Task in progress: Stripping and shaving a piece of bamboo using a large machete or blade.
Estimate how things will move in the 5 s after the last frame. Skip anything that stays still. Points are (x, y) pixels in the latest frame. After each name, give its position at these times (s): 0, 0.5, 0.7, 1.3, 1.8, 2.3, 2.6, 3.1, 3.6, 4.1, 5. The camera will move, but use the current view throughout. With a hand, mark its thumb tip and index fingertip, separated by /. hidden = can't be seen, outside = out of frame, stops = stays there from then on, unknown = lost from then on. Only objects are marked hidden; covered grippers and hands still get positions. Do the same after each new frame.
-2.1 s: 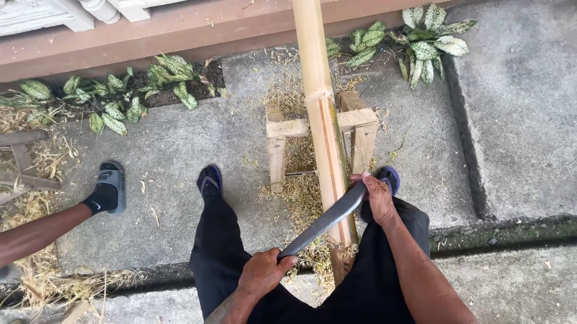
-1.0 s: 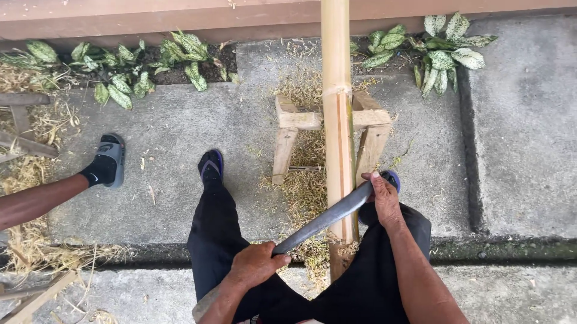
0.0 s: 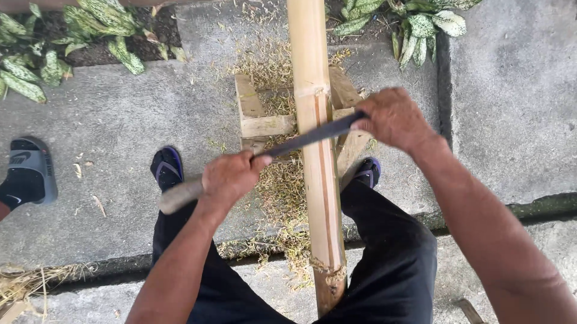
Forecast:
machete with wooden handle: (281, 149) (274, 107) (275, 106) (274, 111) (277, 191) (284, 263) (282, 190) (278, 123) (280, 178) (281, 191) (290, 247)
left hand: (270, 158)/(252, 172) (262, 113)/(246, 125) (266, 116)/(247, 124) (268, 119)/(248, 128) (271, 199)/(248, 206) (278, 268)/(261, 267) (279, 197)/(257, 209) (278, 130)/(259, 138) (277, 182)/(256, 190) (281, 197)/(258, 206) (290, 252)/(268, 258)
right hand: (353, 129)/(360, 120) (345, 92)/(361, 74) (345, 92)/(366, 71) (343, 99)/(364, 83) (338, 181)/(364, 166) (349, 256)/(364, 237) (349, 180)/(364, 160) (345, 114)/(372, 102) (348, 167)/(368, 150) (348, 179)/(369, 162) (357, 234)/(372, 214)

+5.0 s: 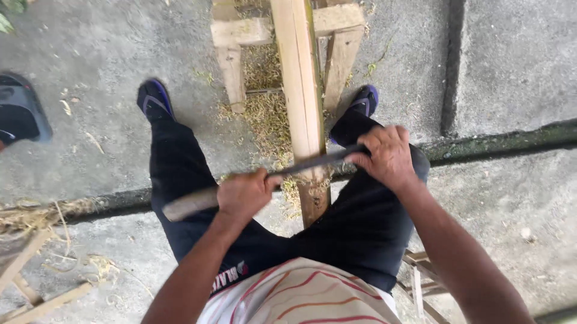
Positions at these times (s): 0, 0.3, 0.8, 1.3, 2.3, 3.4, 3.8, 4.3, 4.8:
machete with wooden handle: (281, 174) (275, 162) (276, 175) (276, 158) (252, 18) (249, 87) (247, 38) (256, 105) (255, 83)
left hand: (281, 177)/(261, 184) (282, 165)/(262, 172) (279, 171)/(258, 178) (274, 166)/(258, 168) (245, 26)/(233, 37) (246, 97)/(233, 107) (241, 48)/(230, 58) (252, 108)/(235, 121) (249, 81)/(235, 95)
right hand: (347, 161)/(362, 142) (347, 149)/(363, 128) (343, 159)/(361, 142) (345, 151)/(361, 136) (320, 0)/outside (315, 65)/(336, 43) (318, 18)/(326, 3) (321, 86)/(337, 67) (322, 56)/(338, 43)

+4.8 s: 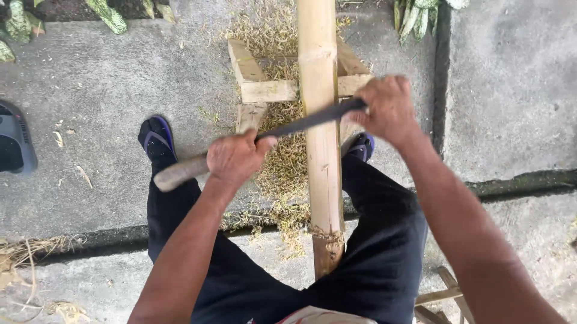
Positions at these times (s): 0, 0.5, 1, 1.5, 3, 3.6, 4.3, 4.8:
machete with wooden handle: (274, 133) (274, 171) (288, 171) (286, 194) (292, 192) (294, 193) (295, 199) (297, 227)
left hand: (271, 135)/(251, 143) (275, 176)/(252, 186) (286, 178)/(265, 190) (286, 191)/(263, 201) (291, 207)/(269, 217) (295, 193)/(271, 203) (293, 209)/(271, 214) (297, 220)/(274, 222)
right hand: (345, 110)/(360, 97) (344, 161)/(361, 141) (354, 165)/(369, 146) (350, 181)/(369, 160) (356, 195)/(372, 177) (358, 180)/(377, 164) (356, 197)/(372, 179) (363, 213)/(377, 196)

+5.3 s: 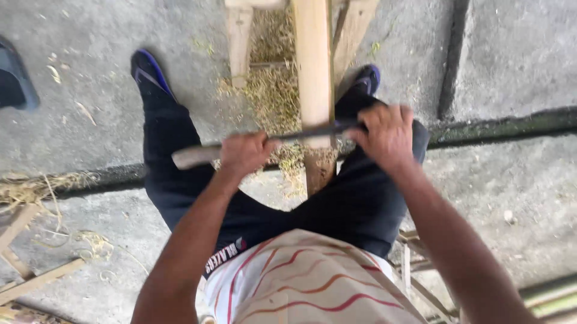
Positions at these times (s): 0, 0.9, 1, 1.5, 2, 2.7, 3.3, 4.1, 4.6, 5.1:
machete with wooden handle: (283, 138) (278, 160) (280, 145) (264, 10) outside outside (260, 3) outside outside (254, 5)
left hand: (284, 147)/(261, 152) (255, 182)/(239, 166) (252, 158)/(238, 148) (228, 16)/(209, 19) outside outside (220, 6)/(208, 2) outside outside outside
right hand: (346, 139)/(363, 122) (360, 146)/(368, 134) (371, 135)/(371, 120) (355, 8)/outside outside outside outside outside outside outside

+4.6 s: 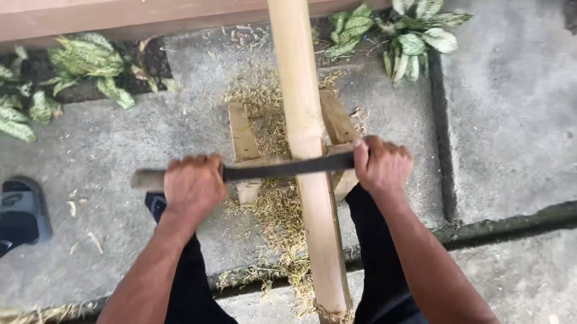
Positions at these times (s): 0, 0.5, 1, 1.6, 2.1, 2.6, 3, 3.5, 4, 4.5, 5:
machete with wooden handle: (261, 171) (257, 191) (247, 153) (244, 149) (245, 147) (239, 164) (164, 219) (194, 271) (210, 298) (206, 294) (188, 296)
left hand: (215, 162)/(211, 170) (212, 174)/(204, 180) (234, 191)/(219, 168) (209, 181)/(203, 172) (216, 187)/(208, 175) (208, 196)/(207, 184) (210, 270)/(203, 264) (236, 312)/(230, 306) (238, 309)/(237, 309) (231, 303)/(233, 305) (216, 311)/(222, 309)
right hand: (359, 135)/(365, 139) (355, 142)/(357, 137) (334, 136)/(350, 125) (331, 129)/(346, 124) (330, 135)/(353, 125) (333, 151)/(358, 126) (295, 113)/(319, 81) (303, 227)/(292, 206) (340, 269)/(334, 259) (345, 290)/(346, 281) (316, 222)/(326, 189)

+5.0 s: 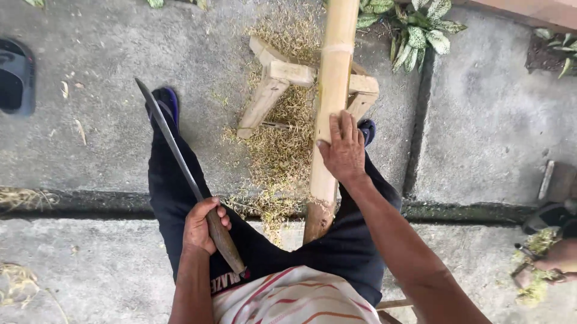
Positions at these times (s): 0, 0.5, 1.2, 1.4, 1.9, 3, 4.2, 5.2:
machete with wooden handle: (191, 183) (194, 186) (191, 186) (205, 165) (321, 147) (321, 141) (316, 117) (305, 156)
left hand: (215, 201)/(218, 205) (216, 202)/(218, 205) (214, 201)/(215, 204) (234, 196)/(230, 202) (297, 172)/(287, 169) (289, 165)/(289, 166) (291, 157)/(285, 151) (278, 180)/(277, 170)
right hand: (320, 145)/(335, 116) (315, 156)/(314, 148) (331, 90)/(336, 96) (353, 66)/(351, 84) (415, 79)/(406, 74) (388, 94)/(396, 81) (379, 53)/(383, 53) (383, 113)/(379, 106)

